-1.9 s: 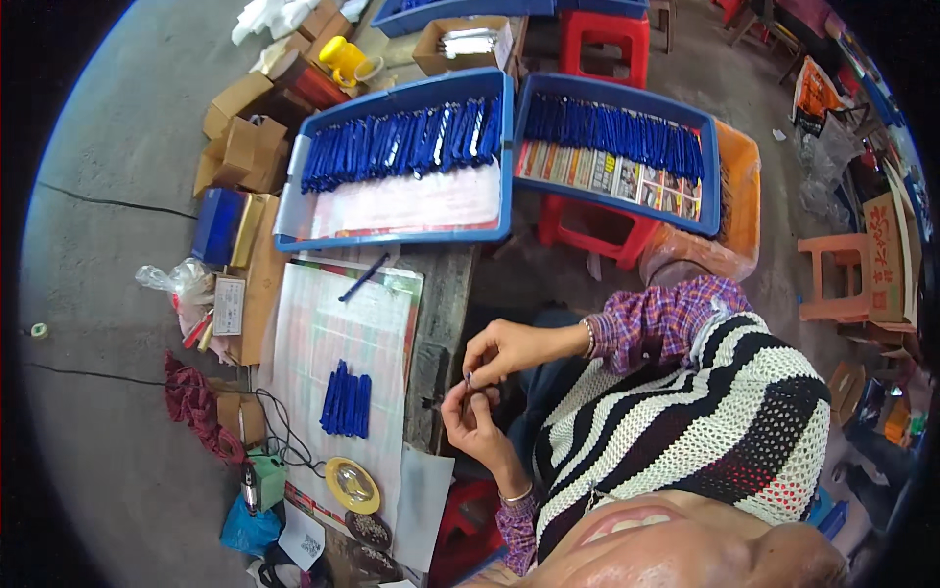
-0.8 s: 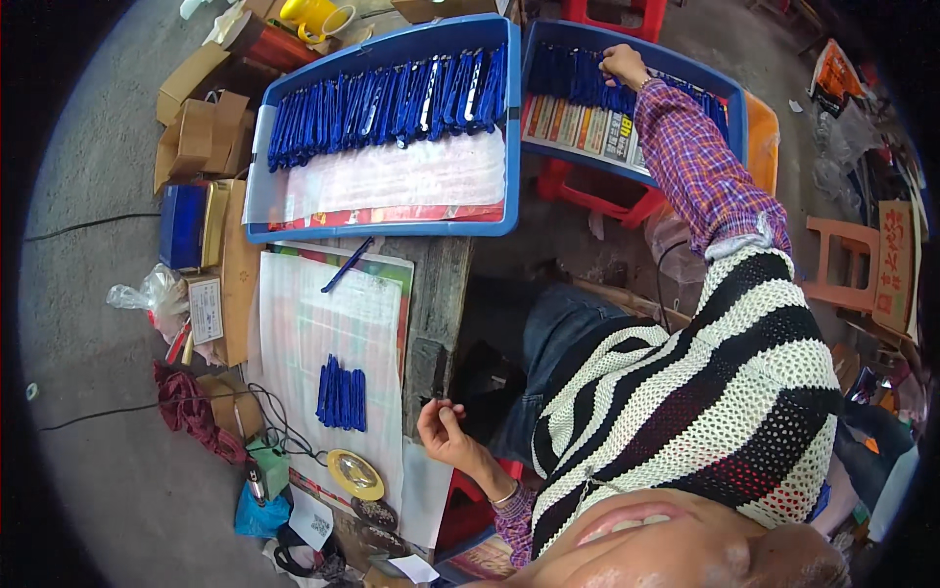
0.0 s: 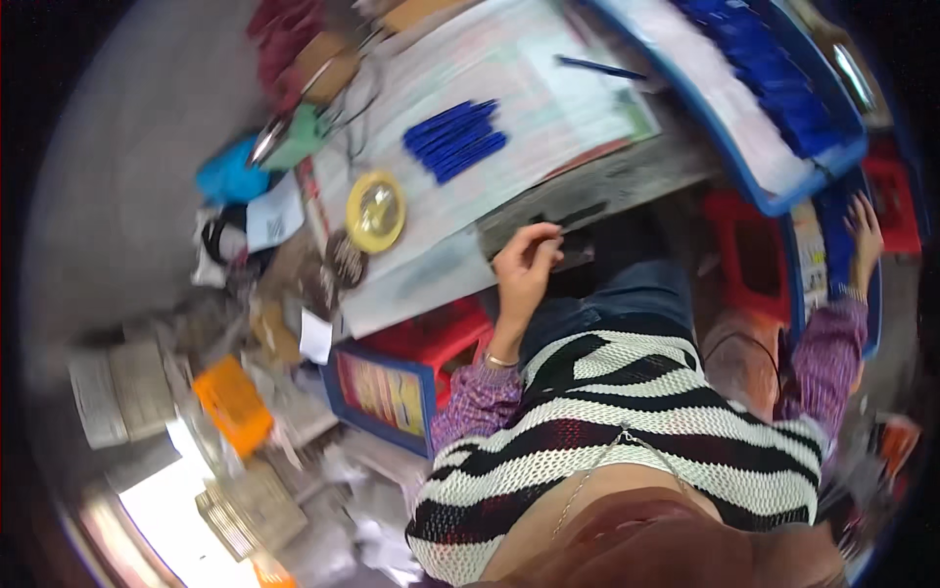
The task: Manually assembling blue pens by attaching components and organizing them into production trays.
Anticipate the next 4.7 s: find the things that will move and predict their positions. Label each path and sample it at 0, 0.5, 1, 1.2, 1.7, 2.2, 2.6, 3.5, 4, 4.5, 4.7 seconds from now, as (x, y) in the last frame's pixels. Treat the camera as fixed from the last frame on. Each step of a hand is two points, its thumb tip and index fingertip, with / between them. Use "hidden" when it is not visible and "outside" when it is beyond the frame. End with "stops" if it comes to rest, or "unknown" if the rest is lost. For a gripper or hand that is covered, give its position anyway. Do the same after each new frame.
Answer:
blue plastic pen piece: (473, 159) (473, 159) (473, 159) (468, 168) (471, 174) stops
blue plastic pen piece: hidden hidden hidden hidden (465, 157) (465, 157) (501, 135) (564, 136) (539, 218) (539, 232) (541, 232)
thin metal pin: hidden hidden hidden hidden hidden hidden (381, 214) (446, 213) (486, 228) (502, 242) (506, 244)
left hand: (552, 242)/(553, 230) (526, 250)/(531, 241) (399, 241)/(399, 233) (387, 237)/(383, 226) (392, 225)/(390, 217) (387, 222)/(386, 218) (382, 227)/(380, 222) (438, 220)/(436, 218) (475, 235)/(472, 230) (490, 244)/(487, 241) (493, 246)/(492, 242)
right hand: (860, 202)/(857, 191) (737, 173)/(724, 151) (492, 167)/(472, 158) (494, 165)/(476, 155) (501, 168)/(490, 161) (503, 166)/(495, 157) (512, 136)/(505, 125) (579, 129)/(578, 127) (541, 231)/(520, 215) (545, 243)/(518, 225) (550, 239)/(522, 225)

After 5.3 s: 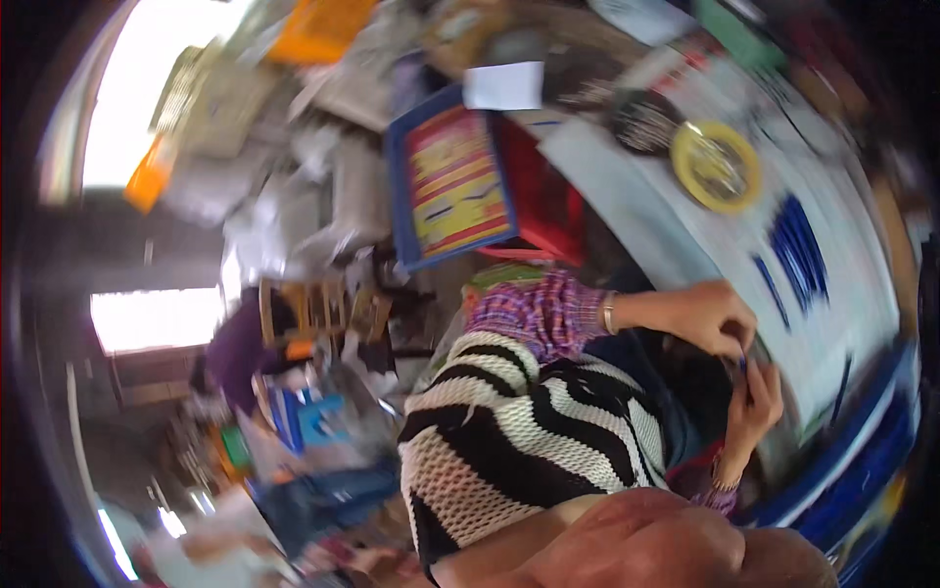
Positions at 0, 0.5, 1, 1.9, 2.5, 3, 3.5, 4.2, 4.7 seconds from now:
blue plastic pen piece: (743, 382) (737, 322) (735, 308) (725, 292) (734, 300) (736, 328) (744, 343) (733, 354) (727, 339)
left hand: (734, 357)/(738, 349) (714, 311)/(719, 299) (711, 297)/(713, 284) (696, 286)/(697, 273) (705, 294)/(706, 282) (715, 317)/(718, 306) (719, 330)/(725, 324) (643, 170)/(652, 157) (591, 95)/(590, 85)
right hand: (745, 372)/(750, 356) (722, 314)/(728, 299) (716, 297)/(719, 284) (699, 280)/(710, 285) (714, 286)/(719, 298) (719, 313)/(726, 317) (729, 330)/(731, 328) (722, 353)/(725, 335) (715, 343)/(719, 320)

